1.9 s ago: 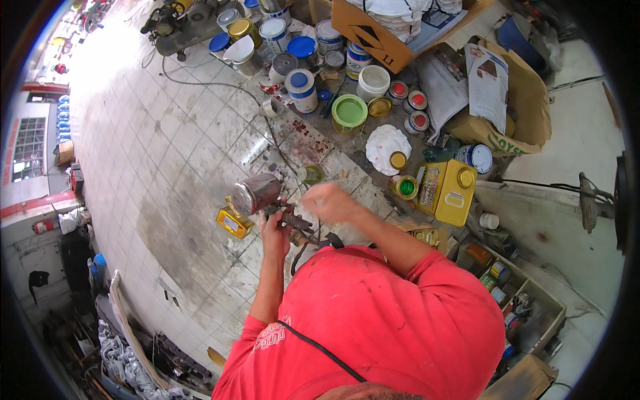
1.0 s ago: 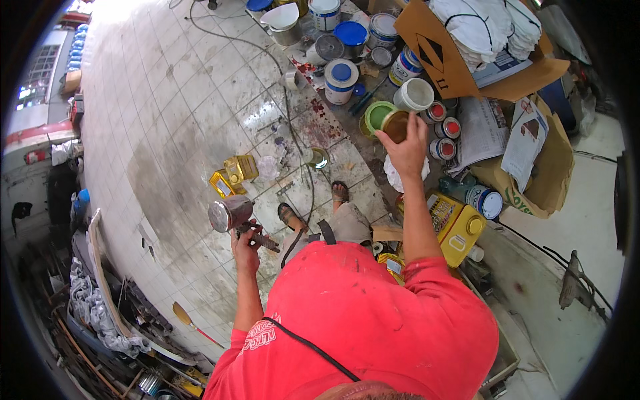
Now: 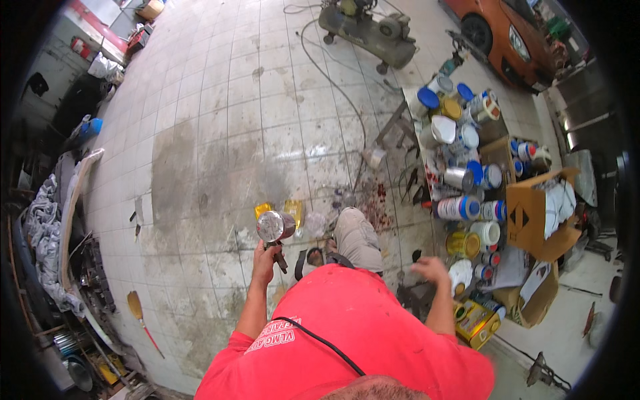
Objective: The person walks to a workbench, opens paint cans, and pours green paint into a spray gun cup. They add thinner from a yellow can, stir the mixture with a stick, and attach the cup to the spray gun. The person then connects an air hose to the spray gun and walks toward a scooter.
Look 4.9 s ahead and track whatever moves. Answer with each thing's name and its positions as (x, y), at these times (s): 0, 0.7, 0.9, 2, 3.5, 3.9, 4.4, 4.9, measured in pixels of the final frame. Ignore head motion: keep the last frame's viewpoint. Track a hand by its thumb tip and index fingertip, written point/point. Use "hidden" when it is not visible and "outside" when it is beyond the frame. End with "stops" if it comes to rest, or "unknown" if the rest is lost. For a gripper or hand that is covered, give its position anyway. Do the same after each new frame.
metal spray gun with silver cup: (275, 229) (241, 115) (238, 96) (237, 23) outside outside outside outside
left hand: (277, 247)/(276, 237) (246, 125)/(242, 121) (242, 103)/(238, 102) (240, 24)/(236, 29) outside outside outside outside
right hand: (412, 267)/(420, 261) (321, 57)/(322, 51) (295, 17)/(294, 14) outside outside outside outside outside

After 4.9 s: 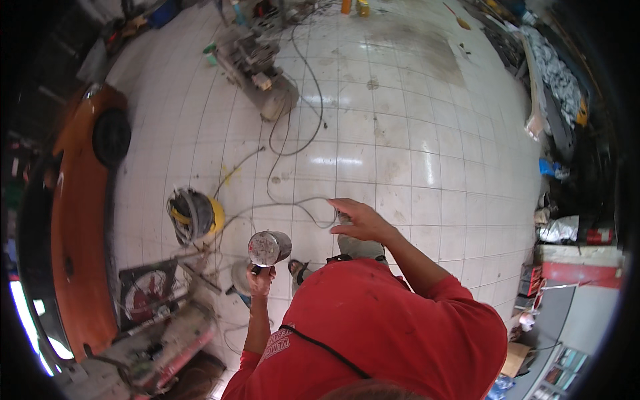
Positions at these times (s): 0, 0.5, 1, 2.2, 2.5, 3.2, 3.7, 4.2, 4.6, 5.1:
metal spray gun with silver cup: (268, 249) (324, 125) (378, 52) outside outside outside outside outside outside outside
left hand: (271, 261)/(272, 270) (330, 137)/(333, 146) (378, 56)/(378, 61) outside outside outside outside (357, 1)/(355, 2) stops
right hand: (335, 234)/(332, 201) (414, 134)/(412, 121) (433, 156)/(433, 163) outside/(421, 3) outside outside outside outside outside outside

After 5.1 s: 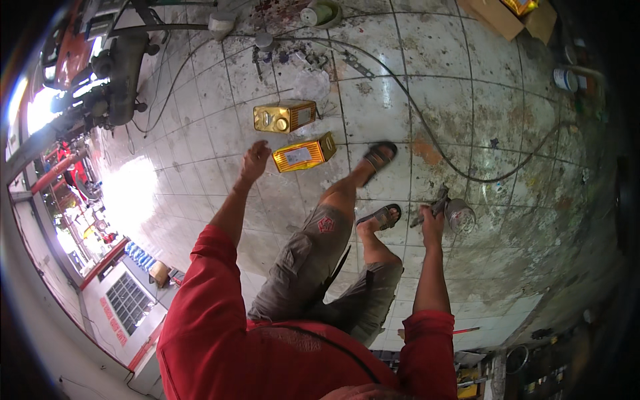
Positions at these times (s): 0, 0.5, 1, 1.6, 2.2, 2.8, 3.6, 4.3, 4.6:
metal spray gun with silver cup: (453, 213) (452, 206) (431, 169) (425, 201) (443, 257) (415, 327) (304, 360) (201, 331) (181, 312)
long gray air hose: (405, 92) (405, 92) (405, 92) (405, 92) (376, 160) (304, 341) (251, 331) (197, 311) (164, 273)
spray gun with gray plastic cup: (263, 43) (259, 48) (269, 24) (291, 6) (291, 6) (291, 6) (291, 6) hidden hidden
left hand: (269, 149)/(265, 142) (264, 67)/(249, 61) (268, 39)/(267, 46) (366, 75)/(370, 65) (371, 165)/(368, 151) (273, 329)/(263, 318) (197, 260)/(197, 256) (196, 309)/(200, 309) (168, 281)/(170, 275)
right hand: (423, 207)/(432, 203) (423, 201)/(426, 199) (399, 166)/(401, 165) (397, 189)/(396, 189) (422, 235)/(423, 231) (413, 309)/(410, 301) (279, 344)/(291, 339) (192, 316)/(194, 313) (174, 297)/(179, 294)

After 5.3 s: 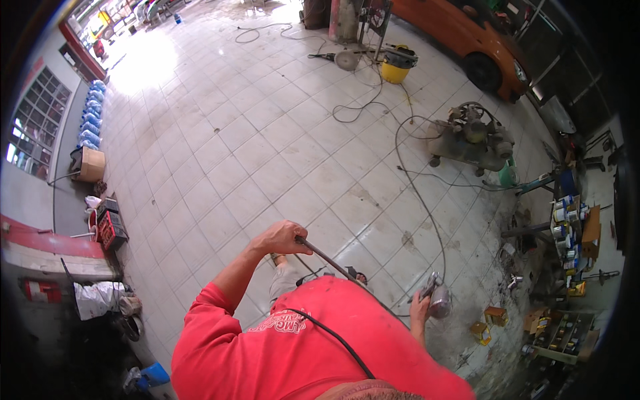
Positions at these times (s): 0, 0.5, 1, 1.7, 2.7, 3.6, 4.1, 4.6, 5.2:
metal spray gun with silver cup: (437, 299) (360, 241) (310, 157) (241, 122) (192, 65) (167, 119) (171, 126) (190, 114) (210, 130)
long gray air hose: (315, 251) (206, 125) (171, 76) (210, 65) (253, 80) (246, 76) (247, 64) stops
left hand: (310, 251)/(298, 243) (195, 127)/(193, 133) (159, 82)/(159, 86) (174, 68)/(170, 61) (183, 32)/(184, 32) (193, 45)/(194, 46) (212, 81)/(219, 84) (239, 99)/(245, 98) (254, 125)/(261, 124)
right hand: (416, 293)/(423, 295) (337, 237)/(346, 237) (291, 160)/(302, 153) (226, 119)/(235, 123) (194, 62)/(199, 67) (174, 107)/(177, 118) (177, 115)/(182, 125) (197, 104)/(202, 113) (213, 120)/(215, 125)

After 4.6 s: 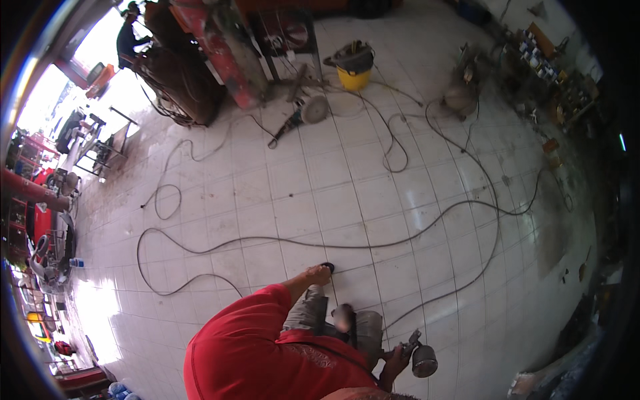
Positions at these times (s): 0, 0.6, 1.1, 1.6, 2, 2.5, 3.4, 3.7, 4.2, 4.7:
metal spray gun with silver cup: (421, 357) (399, 331) (394, 326) (402, 320) (401, 325) (405, 331) (415, 320) (414, 321) (428, 250) (384, 134)
long gray air hose: (290, 241) (290, 241) (347, 255) (328, 279) (377, 251) (291, 255) (397, 229) (370, 228) (333, 153) (310, 86)
left hand: (327, 278)/(326, 268) (351, 268)/(352, 260) (318, 262)/(320, 257) (188, 289)/(185, 283) (362, 272)/(366, 259) (261, 266)/(261, 264) (380, 261)/(383, 259) (355, 269)/(358, 266) (361, 243)/(361, 235) (307, 129)/(306, 110)
right hand: (398, 347)/(408, 339) (379, 324)/(383, 323) (374, 319)/(378, 316) (383, 314)/(385, 313) (381, 320)/(385, 316) (388, 324)/(390, 323) (396, 317)/(400, 315) (397, 315)/(396, 317) (411, 259)/(416, 254) (371, 154)/(371, 141)

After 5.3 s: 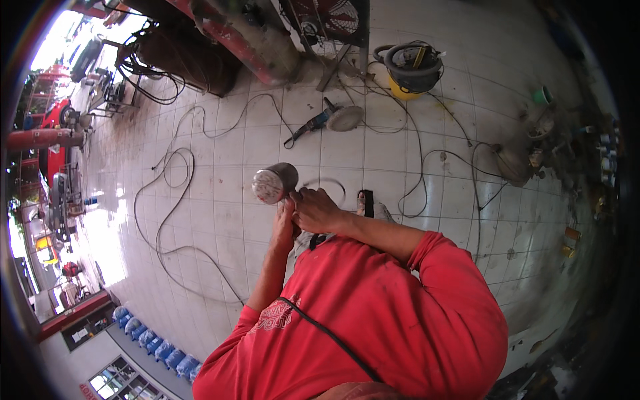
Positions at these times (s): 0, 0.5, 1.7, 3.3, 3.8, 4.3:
metal spray gun with silver cup: (274, 186) (264, 144) (253, 118) (337, 149) (338, 159) (327, 133)
long gray air hose: (330, 180) (239, 116) (301, 107) (334, 125) (342, 129) (376, 157)
yellow and gray vacuum cleaner: (412, 70) (412, 70) (412, 70) (426, 73) (455, 65) (464, 95)
left hand: (288, 199)/(297, 210) (271, 149)/(281, 159) (255, 129)/(255, 138) (343, 156)/(343, 158) (344, 162)/(346, 170) (341, 143)/(339, 152)
right hand: (295, 215)/(296, 200) (279, 170)/(277, 158) (370, 243)/(368, 248) (447, 52)/(451, 55) (460, 54)/(465, 55) (478, 125)/(483, 127)

